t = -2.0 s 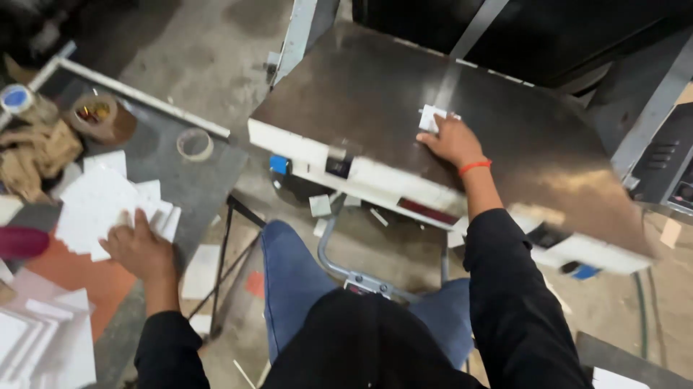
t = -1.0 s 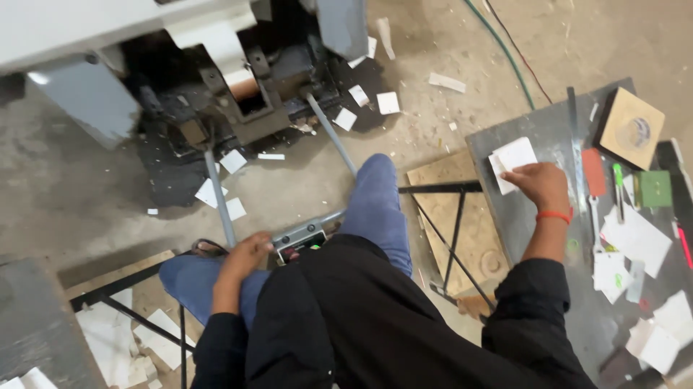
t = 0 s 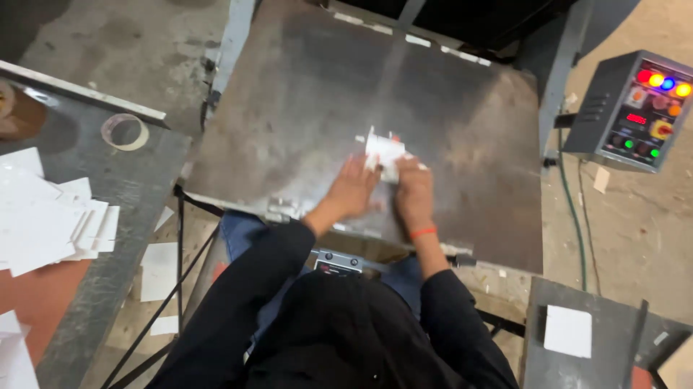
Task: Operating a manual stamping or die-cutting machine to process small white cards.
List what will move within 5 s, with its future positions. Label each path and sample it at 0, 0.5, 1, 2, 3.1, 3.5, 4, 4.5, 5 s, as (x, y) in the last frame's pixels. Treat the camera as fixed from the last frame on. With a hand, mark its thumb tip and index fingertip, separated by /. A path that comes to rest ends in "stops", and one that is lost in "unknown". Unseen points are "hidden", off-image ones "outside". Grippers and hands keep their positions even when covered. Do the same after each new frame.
small white card: (379, 148) (115, 187) (40, 254) hidden hidden hidden hidden hidden hidden
small white card: (394, 162) (384, 97) hidden hidden (92, 193) (75, 236) hidden hidden hidden
small white card: (568, 331) (568, 331) (568, 331) (581, 327) (400, 86) hidden hidden hidden (413, 137)
small white card: hidden hidden hidden hidden hidden (584, 329) (568, 331) (569, 327) (486, 161)
left hand: (382, 203)/(380, 164) (115, 220)/(119, 203) (66, 286)/(46, 281) (334, 232)/(335, 226) (104, 224)/(102, 210) (101, 252)/(88, 243) (319, 249)/(319, 239) (316, 234)/(313, 235) (406, 173)/(412, 144)
right hand: (411, 179)/(403, 160) (390, 113)/(379, 102) (421, 73)/(417, 65) (562, 334)/(562, 343) (389, 105)/(398, 89) (456, 155)/(457, 147) (550, 329)/(561, 337) (560, 336)/(567, 331) (477, 195)/(479, 179)

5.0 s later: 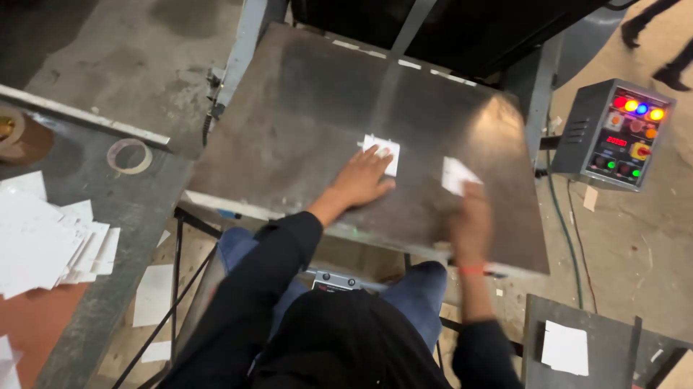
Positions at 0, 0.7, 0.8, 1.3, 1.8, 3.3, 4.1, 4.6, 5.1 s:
small white card: (380, 155) (41, 227) (38, 245) hidden hidden hidden hidden hidden hidden
small white card: (460, 176) (361, 91) (367, 62) hidden hidden (41, 226) hidden hidden hidden
small white card: (565, 348) (565, 348) (565, 348) (565, 348) (577, 340) (372, 68) hidden hidden (390, 119)
small white card: hidden hidden hidden hidden hidden hidden (569, 335) (571, 343) (575, 187)
left hand: (389, 189)/(394, 161) (68, 245)/(62, 228) (59, 264)/(46, 251) (285, 263)/(287, 251) (310, 244)/(308, 245) (60, 251)/(60, 236) (276, 247)/(276, 235) (313, 243)/(314, 237) (380, 150)/(381, 140)
right hand: (462, 210)/(463, 194) (370, 109)/(380, 92) (377, 85)/(385, 66) (546, 318)/(564, 330) (570, 350)/(572, 363) (370, 83)/(381, 64) (544, 331)/(560, 343) (549, 342)/(553, 347) (578, 235)/(579, 209)

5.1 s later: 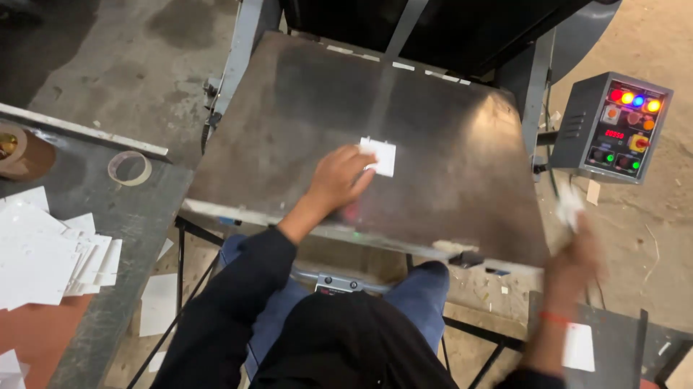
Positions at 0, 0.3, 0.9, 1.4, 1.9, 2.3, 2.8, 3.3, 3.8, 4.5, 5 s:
small white card: (378, 157) (369, 209) (26, 257) hidden hidden hidden hidden hidden hidden hidden hidden
small white card: (568, 203) (383, 174) hidden hidden hidden (380, 176) (380, 176) (380, 176) (341, 242) (117, 248) hidden
small white card: (577, 347) (577, 347) (577, 347) (577, 347) (583, 344) (581, 334) (591, 323) (584, 326) (606, 301) (518, 176) (605, 281)
left hand: (372, 174)/(373, 164) (368, 255)/(363, 202) (36, 294)/(27, 275) (183, 246)/(187, 238) (323, 271)/(321, 266) (347, 249)/(347, 247) (340, 269)/(329, 265) (400, 248)/(408, 248) (335, 262)/(349, 245) (171, 259)/(166, 252) (367, 281)/(364, 272)
right hand: (572, 254)/(573, 229) (393, 188)/(383, 172) (403, 58)/(403, 52) (539, 321)/(560, 343) (558, 345)/(578, 359) (583, 348)/(585, 358) (573, 330)/(589, 341) (550, 325)/(585, 340) (602, 336)/(603, 322) (502, 234)/(500, 229) (559, 319)/(569, 323)

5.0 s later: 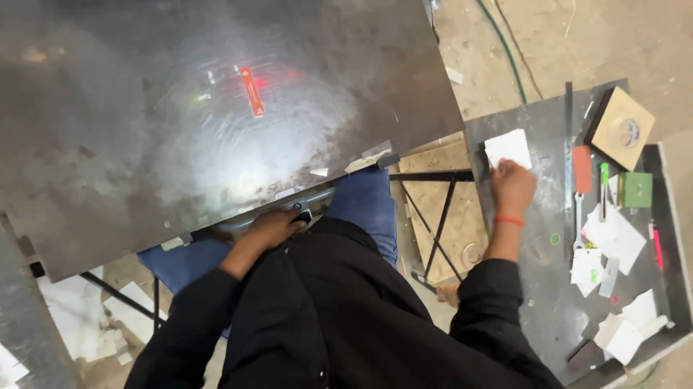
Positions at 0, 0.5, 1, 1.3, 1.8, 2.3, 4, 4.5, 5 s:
small white card: (508, 150) (499, 151) (498, 149) (501, 140) (304, 117) (221, 105) hidden hidden hidden
small white card: hidden hidden hidden hidden (491, 185) (491, 185) (497, 158) (492, 161) (504, 150)
left hand: (302, 226)/(298, 216) (293, 217)/(286, 209) (291, 214)/(285, 204) (296, 221)/(288, 212) (300, 232)/(293, 214) (298, 230)/(294, 215) outside unknown
right hand: (494, 169)/(503, 168) (490, 165)/(506, 158) (493, 154)/(502, 153) (503, 160)/(504, 154) (332, 134)/(321, 120) (260, 122)/(238, 109) (488, 167)/(500, 165) (480, 177)/(494, 167) (520, 159)/(516, 155)

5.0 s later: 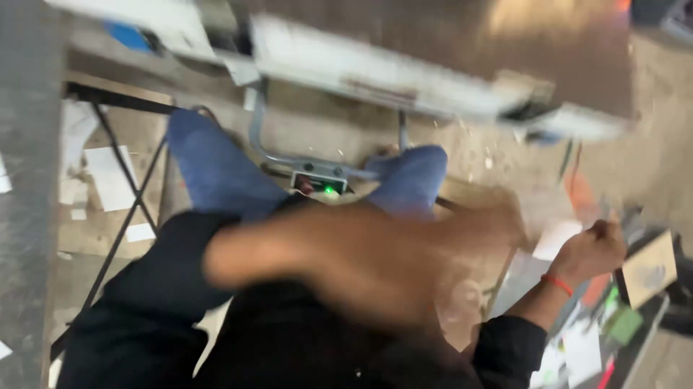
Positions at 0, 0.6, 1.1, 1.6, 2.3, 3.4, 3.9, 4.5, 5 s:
small white card: hidden (174, 152) outside hidden hidden hidden hidden hidden hidden
small white card: (579, 211) (346, 29) hidden hidden hidden outside hidden hidden hidden
small white card: hidden (546, 263) (546, 263) (549, 233) (549, 237) outside hidden hidden outside
small white card: hidden hidden hidden hidden hidden (585, 273) (585, 273) (561, 268) (638, 205)
left hand: (506, 299)/(539, 207) (159, 186)/(151, 159) outside/(1, 203) (271, 171)/(269, 162) (290, 161)/(281, 160) outside (222, 193)/(219, 182) (296, 185)/(293, 181) (358, 153)/(347, 153)
right hand: (588, 225)/(585, 220) (363, 59)/(345, 38) (377, 13)/outside (524, 234)/(538, 242) (566, 251)/(566, 245) outside (527, 218)/(540, 219) (538, 254)/(539, 258) (596, 219)/(600, 205)

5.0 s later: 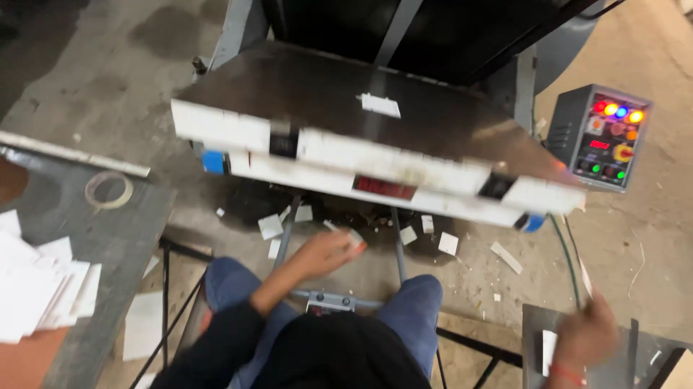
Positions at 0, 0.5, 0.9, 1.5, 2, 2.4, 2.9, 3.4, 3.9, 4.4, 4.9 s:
small white card: (380, 105) (329, 239) (16, 278) hidden hidden hidden hidden hidden hidden hidden hidden
small white card: (586, 281) (350, 186) (345, 106) hidden hidden hidden (355, 178) (60, 253) hidden hidden hidden
small white card: hidden (536, 354) (536, 354) (536, 354) (549, 361) (475, 289) (377, 195) (351, 136) hidden hidden hidden
small white card: hidden hidden hidden hidden hidden hidden (553, 356) (553, 356) (553, 356) (564, 356) (564, 336)
left hand: (356, 251)/(348, 252) (321, 278)/(330, 246) (24, 316)/(20, 294) (135, 282)/(134, 270) (303, 293)/(302, 285) (315, 269)/(311, 266) (368, 222)/(365, 188) (78, 279)/(77, 266) (206, 277)/(204, 273) (301, 273)/(301, 273) (304, 256)/(295, 257)
right hand: (584, 308)/(583, 294) (360, 204)/(354, 190) (350, 118)/(360, 102) (540, 321)/(553, 327) (533, 353)/(537, 357) unknown

